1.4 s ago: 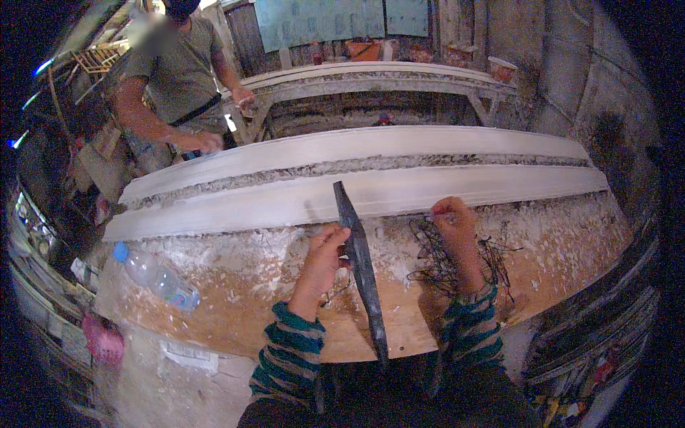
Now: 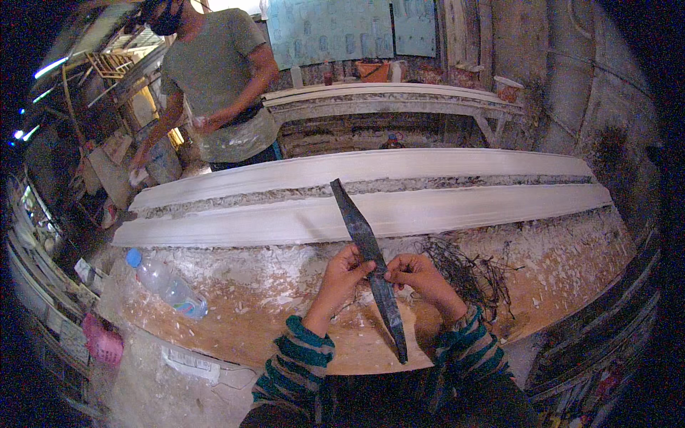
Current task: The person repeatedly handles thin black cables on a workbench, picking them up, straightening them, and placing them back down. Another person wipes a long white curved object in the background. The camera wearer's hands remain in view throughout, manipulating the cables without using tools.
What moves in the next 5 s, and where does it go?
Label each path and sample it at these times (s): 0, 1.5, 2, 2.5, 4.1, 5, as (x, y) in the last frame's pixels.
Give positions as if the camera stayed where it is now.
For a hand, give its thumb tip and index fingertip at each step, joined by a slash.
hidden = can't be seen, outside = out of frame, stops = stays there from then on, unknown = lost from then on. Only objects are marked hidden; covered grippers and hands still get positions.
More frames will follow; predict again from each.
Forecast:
left hand: (375, 264)/(371, 256) (384, 274)/(381, 271) (387, 275)/(386, 269) (367, 272)/(371, 265) (384, 272)/(380, 266) (384, 272)/(381, 270)

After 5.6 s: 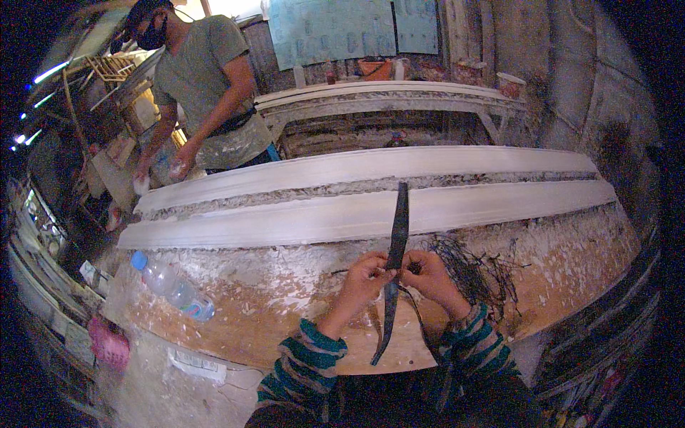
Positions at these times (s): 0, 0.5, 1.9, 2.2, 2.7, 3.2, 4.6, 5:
black rubber strip: (393, 270) (394, 272) (324, 237) (377, 262) (393, 268) (395, 274) (383, 268) (376, 287)
left hand: (394, 272)/(394, 269) (392, 278)/(393, 275) (324, 242)/(329, 238) (382, 265)/(382, 257) (393, 272)/(390, 264) (394, 272)/(393, 270) (370, 268)/(373, 261) (205, 278)/(215, 261)
right hand: (396, 274)/(404, 275) (401, 277)/(405, 274) (412, 288)/(409, 279) (399, 269)/(400, 264) (399, 269)/(401, 272) (398, 273)/(407, 273) stops

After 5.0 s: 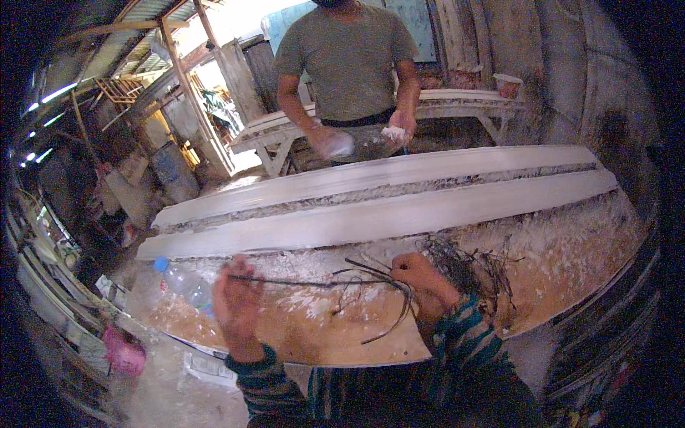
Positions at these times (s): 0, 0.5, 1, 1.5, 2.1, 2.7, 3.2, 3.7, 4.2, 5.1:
black rubber strip: (369, 282) (388, 271) (399, 265) (392, 260) (386, 263) (376, 244) (354, 251) (364, 252) (366, 253) (357, 232)
thin black rubber strip: (273, 281) (236, 249) (374, 292) (368, 293) (378, 301) stops
left hand: (219, 274)/(228, 259) (256, 282)/(259, 272) (376, 281)/(370, 278) (358, 281)/(368, 275) (360, 269)/(358, 246) (349, 249)/(351, 246) (313, 237)/(317, 234) (324, 235)/(320, 231) (340, 254)/(343, 250) (352, 248)/(342, 229)
right hand: (394, 275)/(400, 276) (391, 275)/(392, 273) (397, 259)/(404, 257) (400, 256)/(403, 251) (400, 260)/(398, 250) (399, 257)/(397, 250) (406, 267)/(402, 265) (407, 260)/(405, 263) (402, 262)/(402, 265) (407, 257)/(403, 255)

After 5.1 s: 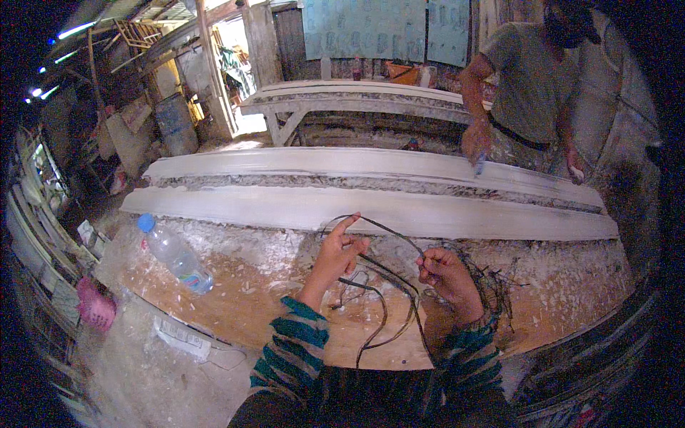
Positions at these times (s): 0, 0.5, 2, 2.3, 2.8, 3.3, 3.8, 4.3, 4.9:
black rubber strip: (377, 225) (362, 241) (458, 198) (425, 211) (399, 235) (415, 229) (425, 237) (393, 189) (380, 200)
left hand: (369, 241)/(358, 217) (349, 231)/(352, 224) (303, 223)/(303, 213) (380, 252)/(370, 214) (372, 243)/(370, 228) (355, 234)/(357, 229) (359, 247)/(359, 241) (388, 258)/(389, 257) (393, 259)/(395, 258)
right hand: (426, 262)/(421, 259) (410, 280)/(408, 283) (481, 233)/(472, 232) (434, 256)/(431, 260) (446, 253)/(440, 253) (485, 234)/(478, 231) (495, 236)/(491, 228) (413, 257)/(409, 255) (402, 264)/(403, 263)

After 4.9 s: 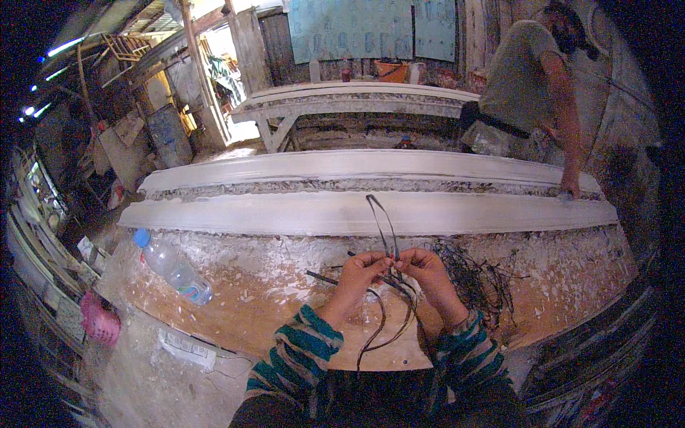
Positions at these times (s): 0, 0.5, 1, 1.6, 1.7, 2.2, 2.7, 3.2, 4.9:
black rubber strip: (371, 201) (371, 208) (377, 231) (365, 230) (367, 230) (369, 235) (360, 226) (365, 230) (404, 245)
left hand: (389, 259)/(391, 258) (390, 262)/(394, 263) (389, 259)/(393, 264) (376, 250)/(381, 255) (379, 252)/(383, 257) (377, 250)/(382, 254) (381, 255)/(382, 256) (392, 261)/(391, 260) (391, 270)/(384, 243)
right hand: (398, 265)/(399, 263) (398, 265)/(400, 263) (395, 269)/(399, 267) (393, 277)/(388, 267) (393, 279)/(388, 266) (394, 277)/(386, 265) (393, 271)/(390, 267) (401, 259)/(398, 261) (397, 261)/(396, 260)

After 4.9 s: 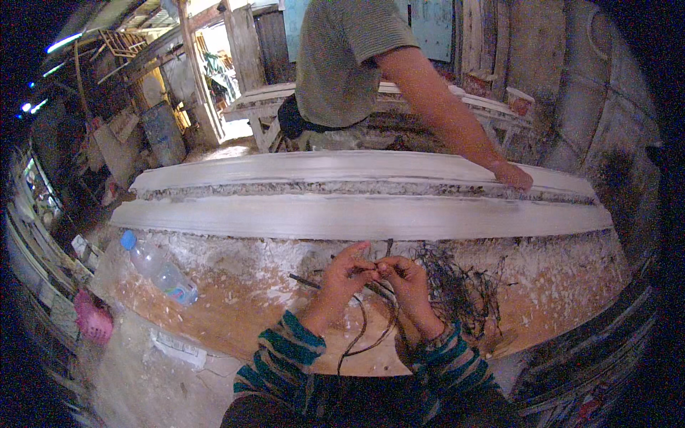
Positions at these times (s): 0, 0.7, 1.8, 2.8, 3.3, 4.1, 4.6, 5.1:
black rubber strip: (387, 250) (384, 249) (375, 269) (366, 268) (399, 253) (396, 255) (380, 256) (399, 275)
left hand: (374, 276)/(367, 248) (369, 274)/(359, 238) (376, 274)/(378, 266) (354, 255)/(354, 256) (381, 279)/(380, 256) (373, 275)/(376, 264) (361, 262)/(358, 262) (386, 302)/(383, 302)
right hand: (380, 267)/(379, 266) (378, 275)/(382, 271) (381, 272)/(383, 268) (378, 281)/(376, 273) (391, 262)/(392, 262) (400, 258)/(401, 249) (404, 261)/(406, 251) (411, 253)/(412, 242)

